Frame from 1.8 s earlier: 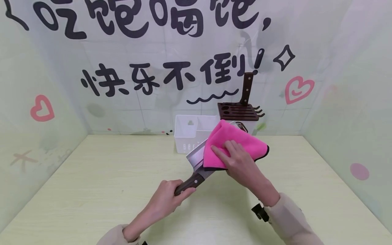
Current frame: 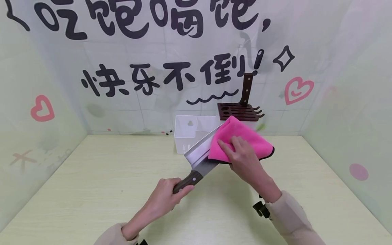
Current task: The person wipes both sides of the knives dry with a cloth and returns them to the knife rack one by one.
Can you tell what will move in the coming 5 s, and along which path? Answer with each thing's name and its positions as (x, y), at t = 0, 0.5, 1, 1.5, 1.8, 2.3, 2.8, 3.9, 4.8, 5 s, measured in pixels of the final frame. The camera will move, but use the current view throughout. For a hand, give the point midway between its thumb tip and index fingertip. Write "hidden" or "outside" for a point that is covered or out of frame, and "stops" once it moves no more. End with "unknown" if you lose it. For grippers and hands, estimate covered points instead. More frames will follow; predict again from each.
steel cleaver with dark wooden handle: (204, 158) (203, 158) (201, 157) (201, 156) (200, 156) (201, 156) (200, 158) (206, 162) stops
pink cloth with black trim: (239, 141) (228, 148) (221, 154) (221, 156) (225, 153) (238, 144) (248, 139) (252, 131) (240, 140) (233, 143)
right hand: (219, 147) (205, 157) (199, 164) (199, 167) (204, 164) (219, 154) (229, 147) (242, 135) (226, 144) (218, 149)

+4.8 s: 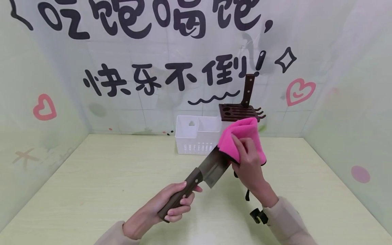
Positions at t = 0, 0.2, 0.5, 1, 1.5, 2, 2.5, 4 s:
steel cleaver with dark wooden handle: (210, 165) (209, 164) (207, 162) (206, 162) (205, 161) (205, 160) (205, 159) (203, 156)
pink cloth with black trim: (242, 141) (235, 144) (227, 149) (221, 155) (220, 157) (228, 148) (235, 139) (246, 131)
left hand: (188, 187) (186, 185) (185, 182) (186, 190) (182, 192) (181, 190) (179, 190) (176, 187)
right hand: (228, 145) (220, 150) (209, 157) (203, 165) (202, 167) (209, 158) (217, 148) (228, 134)

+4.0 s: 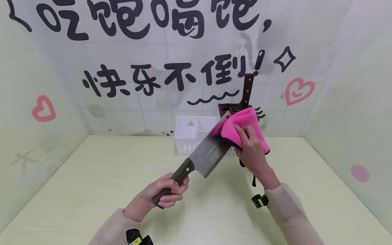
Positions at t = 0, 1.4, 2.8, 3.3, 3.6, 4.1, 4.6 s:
pink cloth with black trim: (245, 131) (227, 144) (222, 149) (230, 143) (234, 138) (240, 133) (246, 130)
right hand: (228, 134) (207, 153) (204, 160) (211, 153) (216, 147) (223, 141) (229, 135)

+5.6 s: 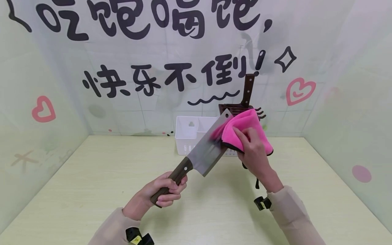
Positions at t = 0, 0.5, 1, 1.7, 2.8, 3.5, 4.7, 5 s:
pink cloth with black trim: (246, 132) (235, 140) (226, 148) (220, 156) (236, 139) (246, 132) (245, 135) (241, 138)
right hand: (229, 137) (218, 148) (207, 158) (202, 166) (219, 149) (230, 138) (228, 141) (224, 146)

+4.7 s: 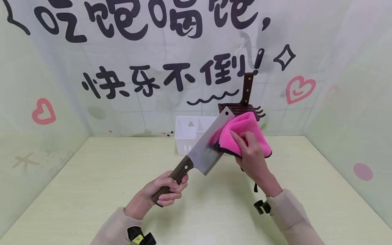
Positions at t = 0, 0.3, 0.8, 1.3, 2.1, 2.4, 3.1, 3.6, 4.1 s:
pink cloth with black trim: (244, 135) (240, 137) (231, 145) (222, 154) (222, 157) (227, 151) (241, 136) (247, 131) (245, 133)
right hand: (228, 141) (223, 145) (213, 154) (203, 163) (203, 166) (208, 161) (226, 144) (232, 137) (230, 139)

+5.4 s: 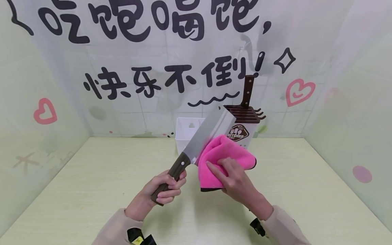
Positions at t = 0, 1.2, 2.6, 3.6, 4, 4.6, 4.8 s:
steel cleaver with dark wooden handle: (197, 150) (203, 155) (204, 161) (204, 166) (203, 166) (199, 163) (200, 162)
pink cloth with black trim: (224, 160) (225, 151) (233, 138) (247, 134) (246, 138) (246, 147) (247, 146)
left hand: (173, 181) (178, 187) (177, 193) (175, 199) (173, 199) (168, 192) (168, 192)
right hand: (206, 169) (210, 160) (217, 145) (237, 138) (236, 141) (227, 149) (228, 149)

